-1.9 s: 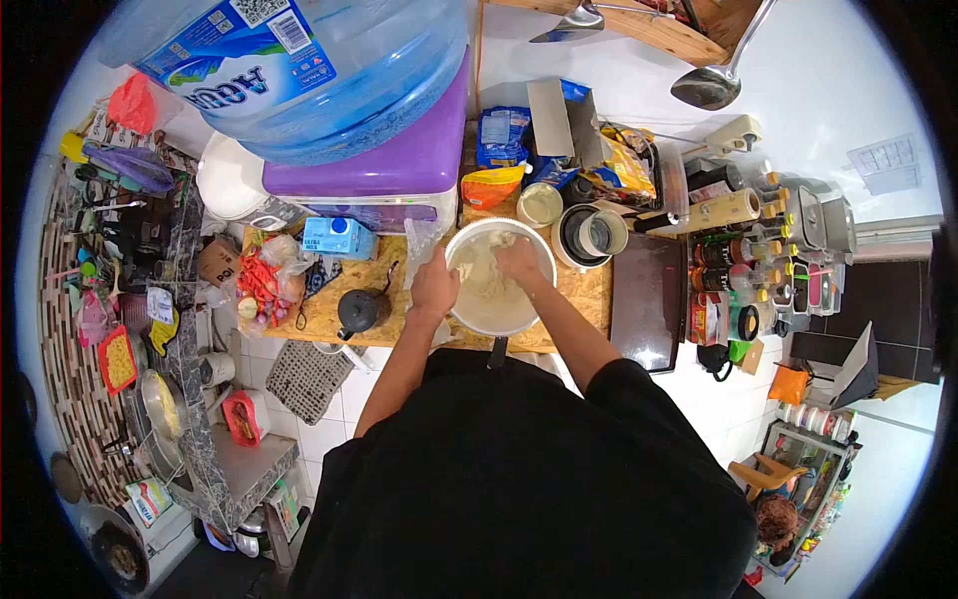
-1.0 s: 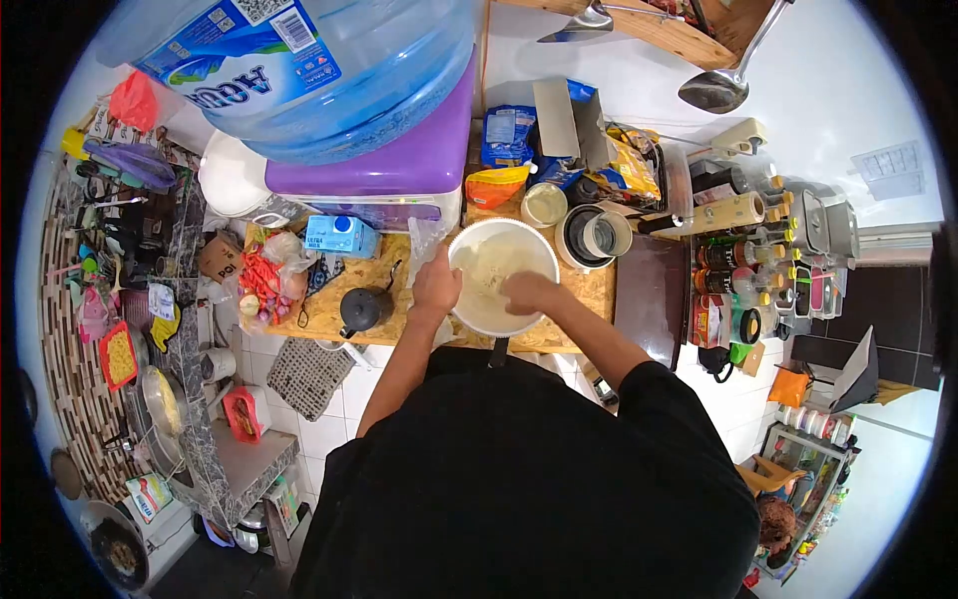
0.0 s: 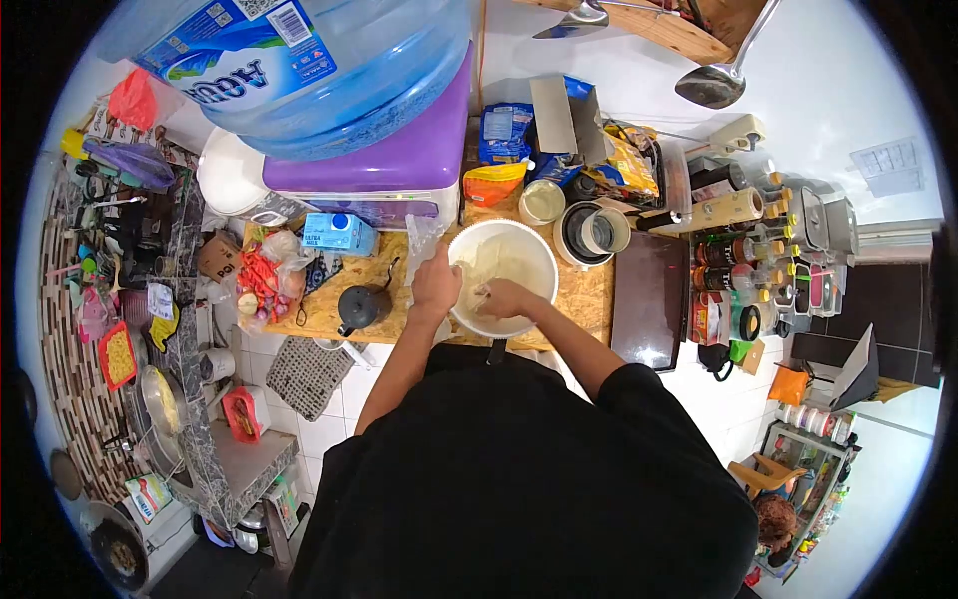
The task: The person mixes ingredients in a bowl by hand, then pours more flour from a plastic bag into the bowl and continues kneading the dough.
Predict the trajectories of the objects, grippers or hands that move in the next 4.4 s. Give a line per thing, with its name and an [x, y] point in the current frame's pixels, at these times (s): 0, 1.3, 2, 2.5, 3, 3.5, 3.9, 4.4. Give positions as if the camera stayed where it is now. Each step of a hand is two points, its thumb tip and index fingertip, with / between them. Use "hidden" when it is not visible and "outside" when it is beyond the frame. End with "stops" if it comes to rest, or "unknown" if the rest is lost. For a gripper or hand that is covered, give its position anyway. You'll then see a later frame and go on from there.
right hand: [482, 310]/[480, 293] [520, 251]/[516, 240] [508, 283]/[509, 281] [512, 260]/[515, 250] [550, 278]/[557, 260] [481, 246]/[484, 249] [488, 286]/[489, 284] [523, 280]/[526, 276]

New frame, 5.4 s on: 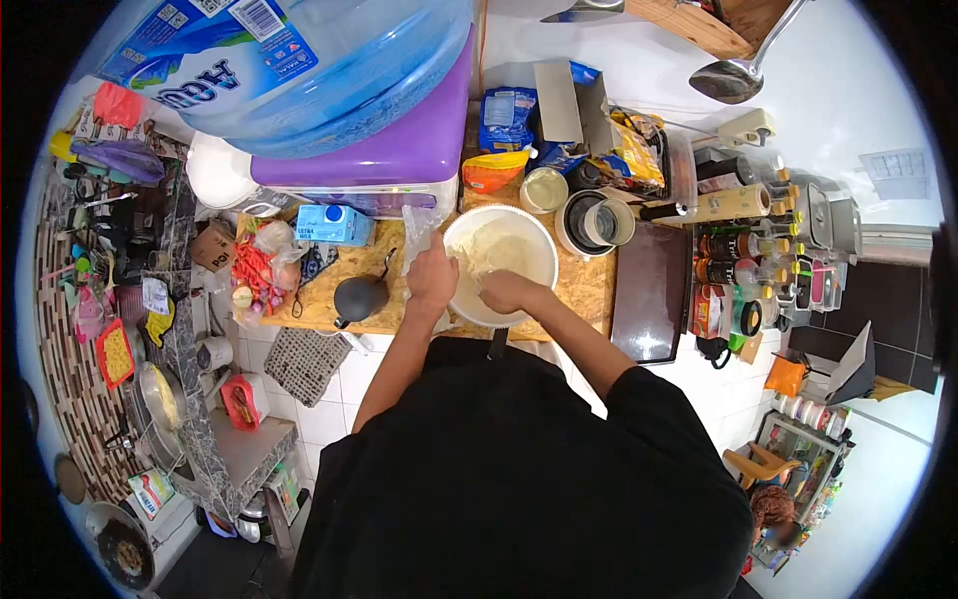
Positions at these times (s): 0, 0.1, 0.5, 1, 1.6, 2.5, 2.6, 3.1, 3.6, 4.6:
right hand: [481, 289]/[488, 289] [487, 289]/[495, 288] [523, 293]/[531, 282] [474, 247]/[479, 254] [487, 290]/[495, 291] [484, 276]/[490, 274] [483, 268]/[486, 267] [487, 295]/[492, 285] [469, 272]/[482, 264] [486, 285]/[495, 280]

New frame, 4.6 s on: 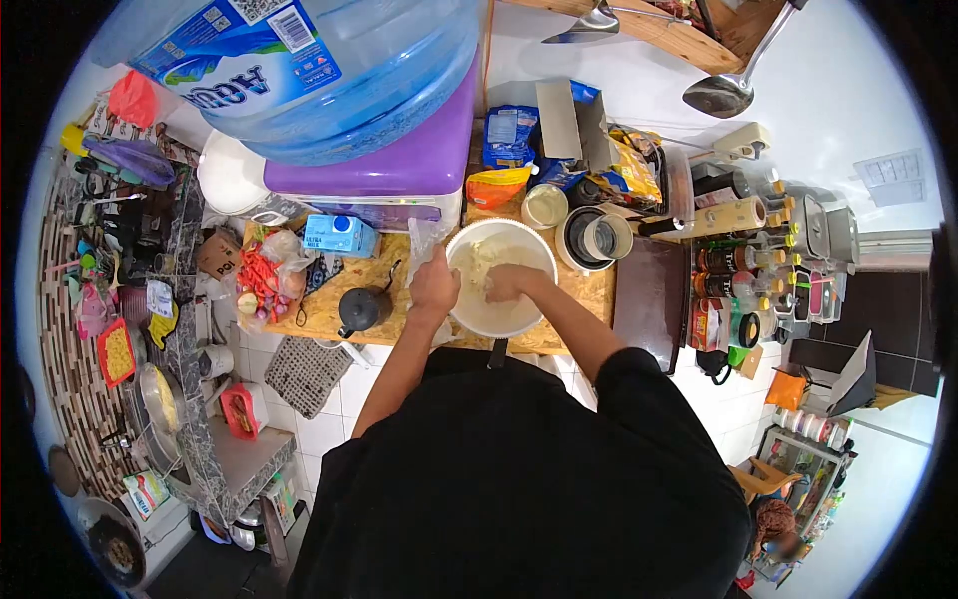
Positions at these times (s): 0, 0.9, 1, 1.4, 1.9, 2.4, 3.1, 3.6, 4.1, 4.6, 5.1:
left hand: [454, 268]/[440, 251] [458, 270]/[443, 252] [458, 270]/[443, 253] [460, 269]/[442, 253] [459, 268]/[443, 252] [457, 270]/[442, 252] [457, 268]/[441, 251] [456, 269]/[440, 252] [455, 267]/[440, 252] [428, 273]/[401, 248] [412, 266]/[409, 263]
right hand: [487, 298]/[497, 293] [502, 293]/[509, 290] [504, 295]/[514, 290] [486, 280]/[494, 278] [485, 281]/[486, 276] [496, 291]/[497, 274] [485, 293]/[489, 289] [504, 294]/[508, 283] [485, 272]/[491, 263] [488, 282]/[493, 268] [485, 260]/[493, 245]

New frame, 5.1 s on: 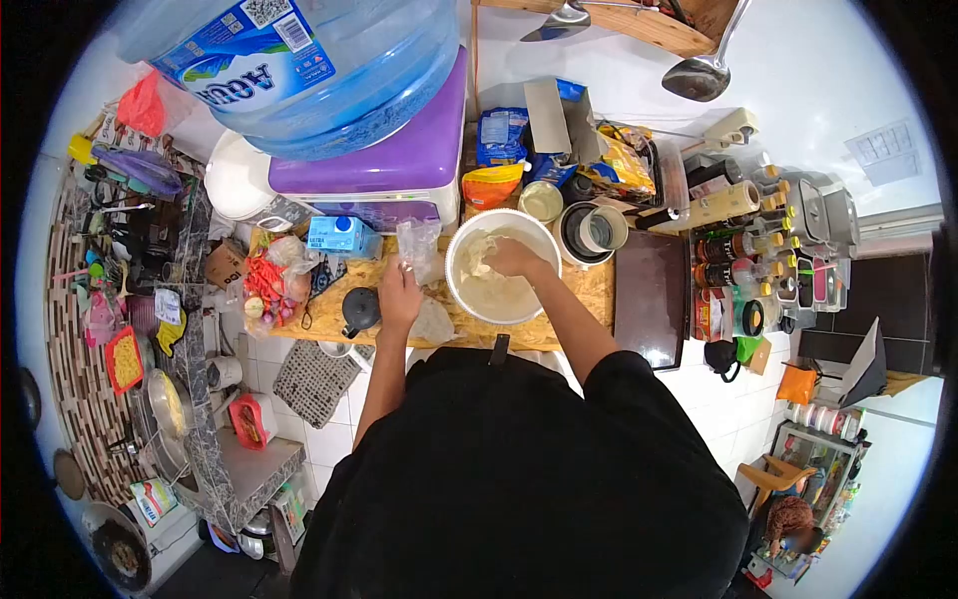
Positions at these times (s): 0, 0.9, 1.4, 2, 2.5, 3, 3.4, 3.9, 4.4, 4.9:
clear plastic flour bag: [419, 253] [458, 254] [474, 250] [486, 255] [482, 284] [496, 292] stops
left hand: [412, 263]/[409, 260] [438, 241]/[431, 227] [451, 239]/[444, 223] [481, 295]/[472, 274] [478, 290]/[478, 271] [491, 309]/[491, 284] [497, 293]/[496, 284] [503, 298]/[507, 289] stops
right hand: [484, 257]/[491, 243] [484, 261]/[480, 255] [492, 262]/[488, 248] [516, 248]/[502, 239] [518, 250]/[500, 251] [532, 244]/[497, 251] [528, 244]/[502, 260] [519, 246]/[501, 248] [514, 254]/[500, 254] [511, 252]/[498, 252]

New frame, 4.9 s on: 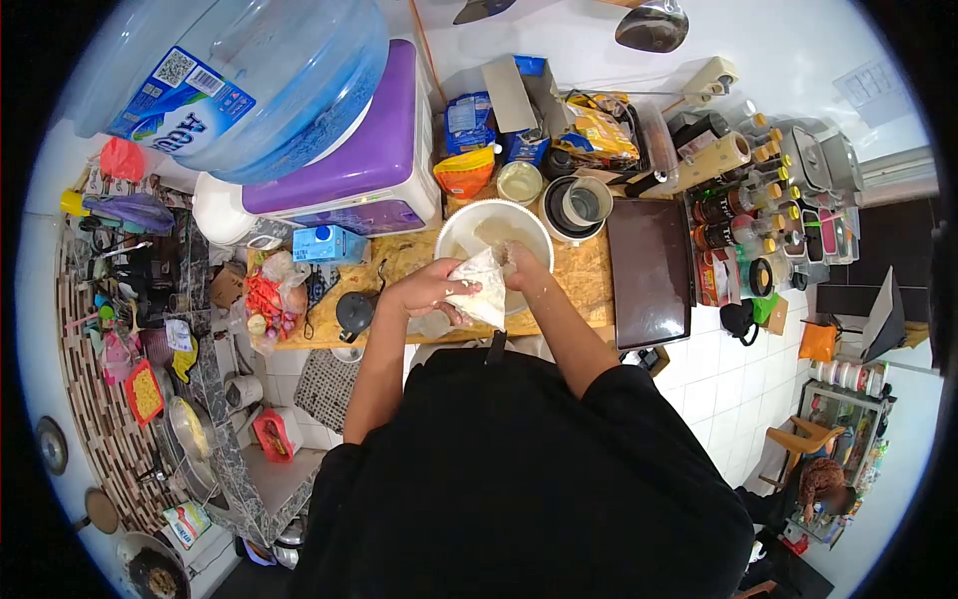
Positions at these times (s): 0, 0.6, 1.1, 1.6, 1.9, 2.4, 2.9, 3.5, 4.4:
clear plastic flour bag: [482, 285] [482, 283] [481, 284] [484, 284] [488, 286] [488, 286] [484, 284] [478, 263] [409, 257]
left hand: [479, 282]/[483, 277] [474, 275]/[480, 274] [472, 276]/[479, 274] [475, 279]/[482, 275] [480, 277]/[487, 274] [479, 278]/[490, 273] [483, 274]/[488, 275] [470, 282]/[474, 271] [410, 288]/[404, 273]

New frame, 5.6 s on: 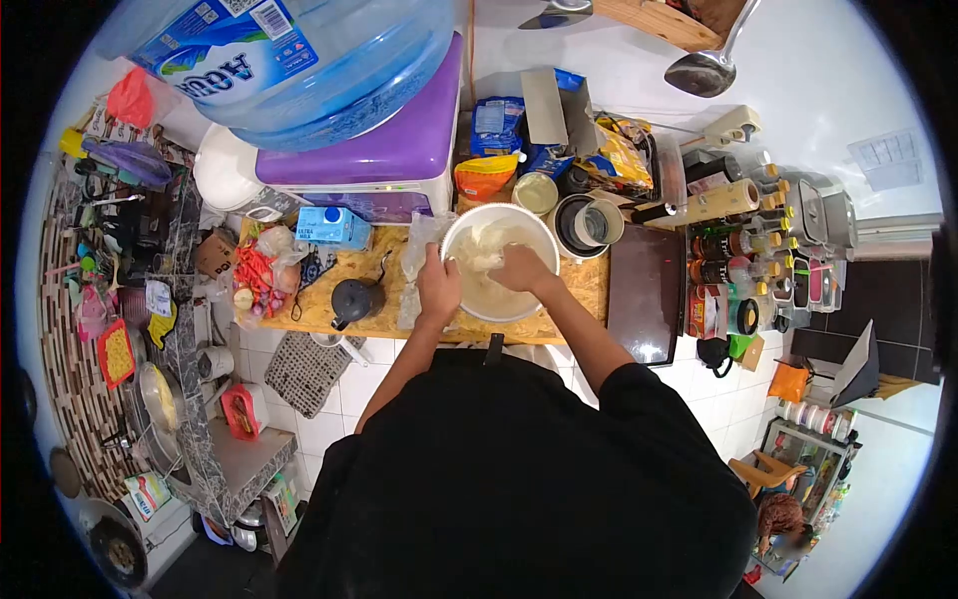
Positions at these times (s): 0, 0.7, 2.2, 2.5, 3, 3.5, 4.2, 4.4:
right hand: [489, 273]/[503, 257] [470, 275]/[473, 273] [469, 277]/[478, 270] [480, 287]/[484, 286] [462, 269]/[473, 262] [490, 288]/[494, 283] [496, 275]/[500, 275] [474, 281]/[484, 282]

